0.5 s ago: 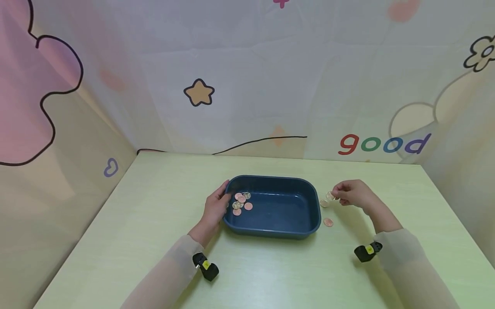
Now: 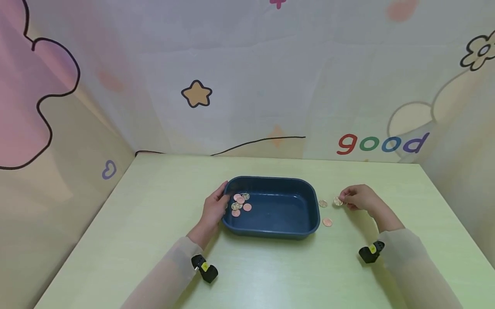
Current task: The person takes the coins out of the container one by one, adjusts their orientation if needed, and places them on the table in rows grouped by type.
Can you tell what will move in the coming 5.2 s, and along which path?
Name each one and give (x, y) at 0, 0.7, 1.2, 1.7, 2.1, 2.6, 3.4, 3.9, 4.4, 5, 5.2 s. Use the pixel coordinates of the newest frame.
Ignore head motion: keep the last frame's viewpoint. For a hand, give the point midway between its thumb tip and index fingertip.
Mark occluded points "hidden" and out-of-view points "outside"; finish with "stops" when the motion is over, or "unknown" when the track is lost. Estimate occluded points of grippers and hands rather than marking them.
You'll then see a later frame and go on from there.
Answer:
right hand: (336, 196) (339, 199) (339, 201) (339, 201) (338, 201) (338, 198) (326, 177) (299, 172) (273, 177) (255, 184) (251, 188)

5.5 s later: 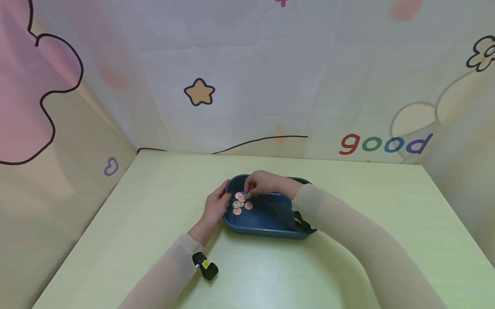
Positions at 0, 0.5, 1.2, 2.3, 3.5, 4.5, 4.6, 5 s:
copper coin: (241, 199) (242, 199) (242, 199) (245, 188) (280, 190) (313, 200) (316, 201) (330, 205)
right hand: (250, 192) (246, 194) (246, 197) (250, 183) (283, 186) (313, 194) (315, 195) (329, 201)

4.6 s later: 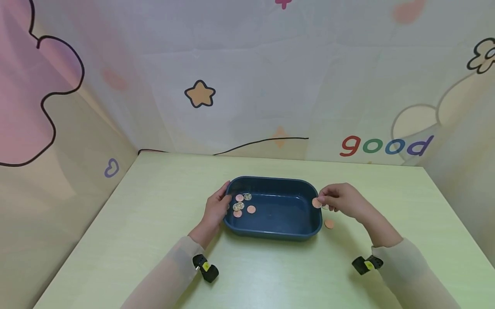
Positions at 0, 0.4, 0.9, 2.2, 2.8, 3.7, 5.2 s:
copper coin: (317, 203) (331, 207) (346, 220) (348, 225) (348, 225) (348, 225) hidden
right hand: (316, 197) (330, 203) (343, 213) (346, 219) (346, 217) (345, 208) (279, 184)

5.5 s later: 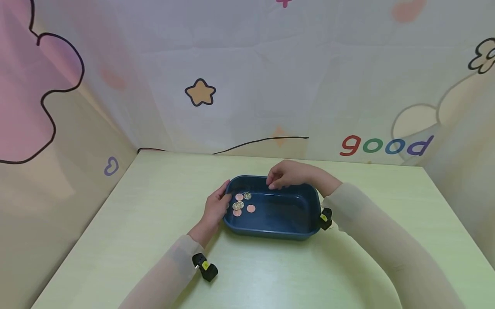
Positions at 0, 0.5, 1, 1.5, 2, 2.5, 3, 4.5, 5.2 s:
copper coin: (251, 209) (251, 209) (251, 209) (251, 208) (252, 207) (252, 207) (252, 197) (313, 196) (342, 209)
right hand: (271, 185) (260, 194) (255, 200) (253, 204) (254, 204) (256, 199) (255, 190) (312, 193) (341, 205)

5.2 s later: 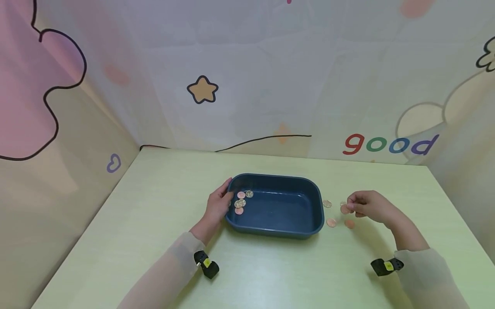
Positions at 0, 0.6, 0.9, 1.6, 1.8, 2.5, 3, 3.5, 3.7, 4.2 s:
copper coin: (345, 209) (363, 218) (368, 223) (373, 225) stops
right hand: (343, 204) (359, 212) (364, 214) (369, 217) (370, 217) (369, 217) (367, 210) (342, 188) (330, 183) (303, 178)

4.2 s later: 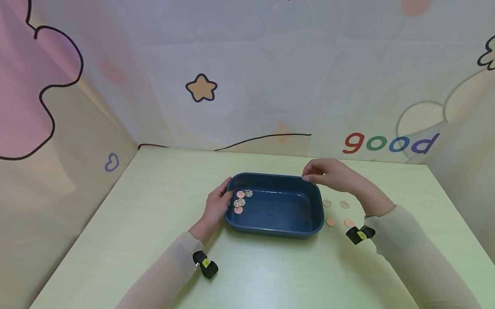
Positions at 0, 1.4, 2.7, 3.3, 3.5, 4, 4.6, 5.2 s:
gold coin: (248, 193) (248, 193) (248, 195) (250, 201) (249, 196) (256, 185) (272, 182) (300, 181)
right hand: (303, 177) (261, 182) (251, 193) (254, 195) (254, 190) (261, 180) (276, 177) (301, 177)

